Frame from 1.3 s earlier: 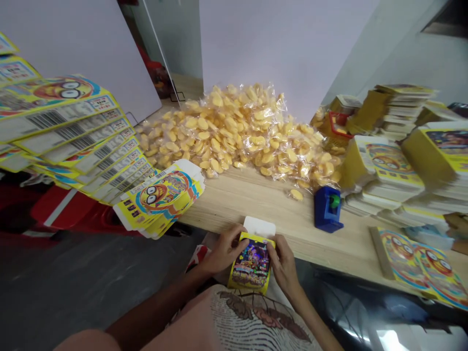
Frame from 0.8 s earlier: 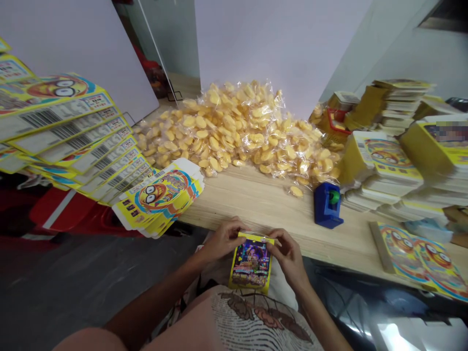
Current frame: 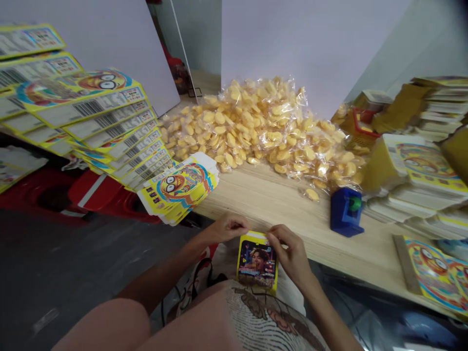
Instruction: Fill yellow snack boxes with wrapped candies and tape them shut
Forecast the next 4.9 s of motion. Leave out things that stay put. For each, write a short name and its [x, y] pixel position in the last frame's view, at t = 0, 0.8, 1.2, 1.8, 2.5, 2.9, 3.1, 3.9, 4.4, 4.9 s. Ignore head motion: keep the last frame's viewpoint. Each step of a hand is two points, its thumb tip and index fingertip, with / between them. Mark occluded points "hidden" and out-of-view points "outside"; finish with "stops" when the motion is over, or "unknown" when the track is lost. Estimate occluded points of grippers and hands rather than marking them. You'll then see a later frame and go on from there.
yellow snack box: [258, 261] [267, 263] [271, 266] [272, 266] [269, 261] [269, 263] [266, 261] [267, 264] stops
left hand: [251, 233]/[251, 237] [266, 245]/[268, 233] [270, 252]/[273, 228] [271, 255]/[274, 229] [269, 247]/[265, 214] [271, 251]/[269, 232] [267, 247]/[263, 237] [263, 242]/[268, 235] [260, 240]/[262, 239] [258, 238]/[261, 242]
right hand: [269, 237]/[267, 244] [286, 248]/[283, 247] [289, 247]/[284, 249] [290, 243]/[285, 252] [297, 239]/[294, 234] [274, 247]/[274, 253] [281, 243]/[281, 235] [285, 245]/[290, 245] [281, 251]/[281, 248] [283, 252]/[280, 251]

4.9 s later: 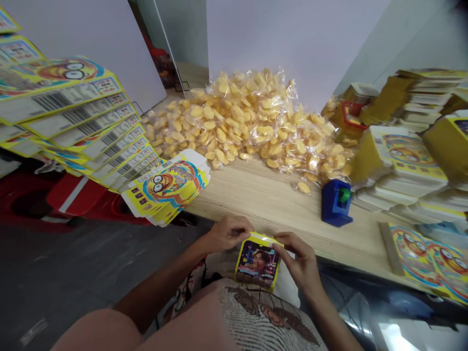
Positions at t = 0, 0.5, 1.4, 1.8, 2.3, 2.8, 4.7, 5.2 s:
yellow snack box: [258, 261] [268, 259] [264, 241] [263, 235] [258, 245] [266, 247] hidden [464, 268]
yellow snack box: [165, 182] [165, 182] [165, 182] [165, 182] [165, 182] [165, 182] [232, 172] [261, 229]
left hand: [251, 234]/[254, 238] [265, 247]/[264, 237] [271, 222]/[268, 216] [272, 221]/[272, 213] [273, 236]/[277, 229] [276, 243]/[282, 235] [231, 195]/[218, 145] [260, 215]/[259, 196]
right hand: [276, 247]/[274, 246] [283, 246]/[282, 251] [350, 216]/[346, 220] [338, 220]/[337, 226] [283, 233]/[283, 238] [280, 242]/[272, 237] unknown

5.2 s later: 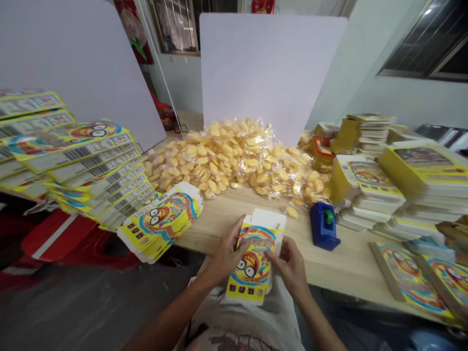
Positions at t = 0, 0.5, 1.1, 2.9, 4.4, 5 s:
yellow snack box: [254, 258] [254, 289] [253, 296] [240, 272] [277, 239] [276, 237]
left hand: [251, 242]/[250, 223] [249, 256]/[248, 262] [253, 261]/[253, 263] [266, 237]/[264, 236] [189, 219]/[173, 190] [188, 224]/[171, 196]
right hand: [270, 253]/[275, 236] [276, 270]/[273, 263] [274, 271]/[272, 271] unknown

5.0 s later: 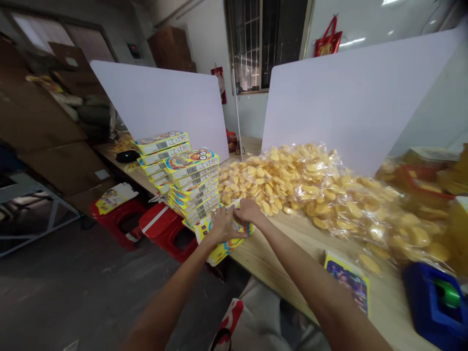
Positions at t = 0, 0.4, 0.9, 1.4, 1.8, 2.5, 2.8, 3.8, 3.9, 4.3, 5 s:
yellow snack box: [225, 224] [229, 218] [304, 289] [314, 347] outside outside [313, 345] [298, 299] [297, 299] [290, 310] [306, 272]
left hand: [245, 234]/[234, 206] [237, 232]/[235, 196] [301, 270]/[300, 255] [304, 303]/[307, 301] [304, 303]/[311, 291] [310, 308]/[311, 310] [310, 308]/[310, 304] [315, 271]/[313, 266] [322, 277]/[322, 274] [329, 299]/[328, 294] [289, 255]/[306, 240]
right hand: [236, 210]/[237, 209] [250, 205]/[254, 207] [323, 282]/[324, 270] [346, 333]/[335, 319] [346, 334]/[340, 324] [344, 333]/[340, 330] [342, 345]/[340, 322] [462, 335]/[446, 336] [435, 322]/[426, 328] [325, 299]/[335, 312] [324, 298]/[316, 266]

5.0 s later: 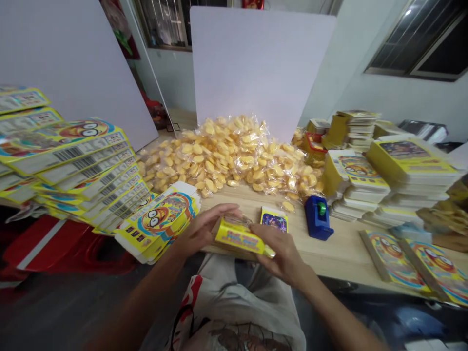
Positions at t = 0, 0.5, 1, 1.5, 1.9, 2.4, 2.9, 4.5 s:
yellow snack box: [274, 222] [271, 227] [270, 216] [278, 200] stops
yellow snack box: [240, 237] [240, 233] [235, 235] [234, 249] stops
left hand: [222, 229]/[240, 209] [240, 242]/[242, 222] [232, 240]/[234, 222] [278, 169]/[286, 165] [266, 160]/[267, 155] [252, 174]/[248, 180] unknown
right hand: [258, 250]/[250, 228] [269, 233]/[274, 214] [272, 231]/[279, 209] [293, 171]/[286, 163] [286, 163]/[286, 165] [273, 182]/[273, 190] [294, 196]/[289, 197] unknown

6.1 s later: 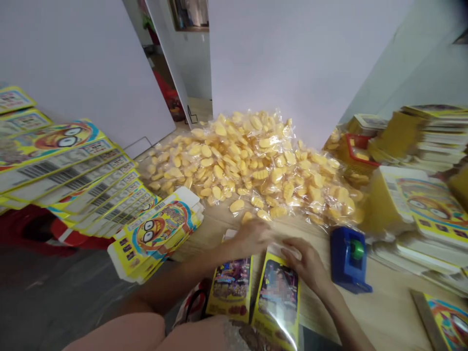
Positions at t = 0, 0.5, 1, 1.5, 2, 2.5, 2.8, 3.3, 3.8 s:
wrapped yellow candy: hidden hidden hidden hidden hidden [260, 216] [263, 218] [257, 211] [233, 211]
wrapped yellow candy: hidden hidden hidden [278, 225] [278, 225] [278, 225] [279, 225] [269, 214] [258, 213]
left hand: [266, 237]/[268, 234] [239, 202]/[241, 197] [234, 197]/[230, 202] [230, 192]/[230, 204] [230, 211]/[228, 213] [230, 242]/[227, 248] [255, 227]/[262, 219] [261, 193]/[262, 202] [239, 202]/[240, 200]
right hand: [281, 249]/[277, 242] [254, 212]/[246, 207] [254, 233]/[245, 224] unknown

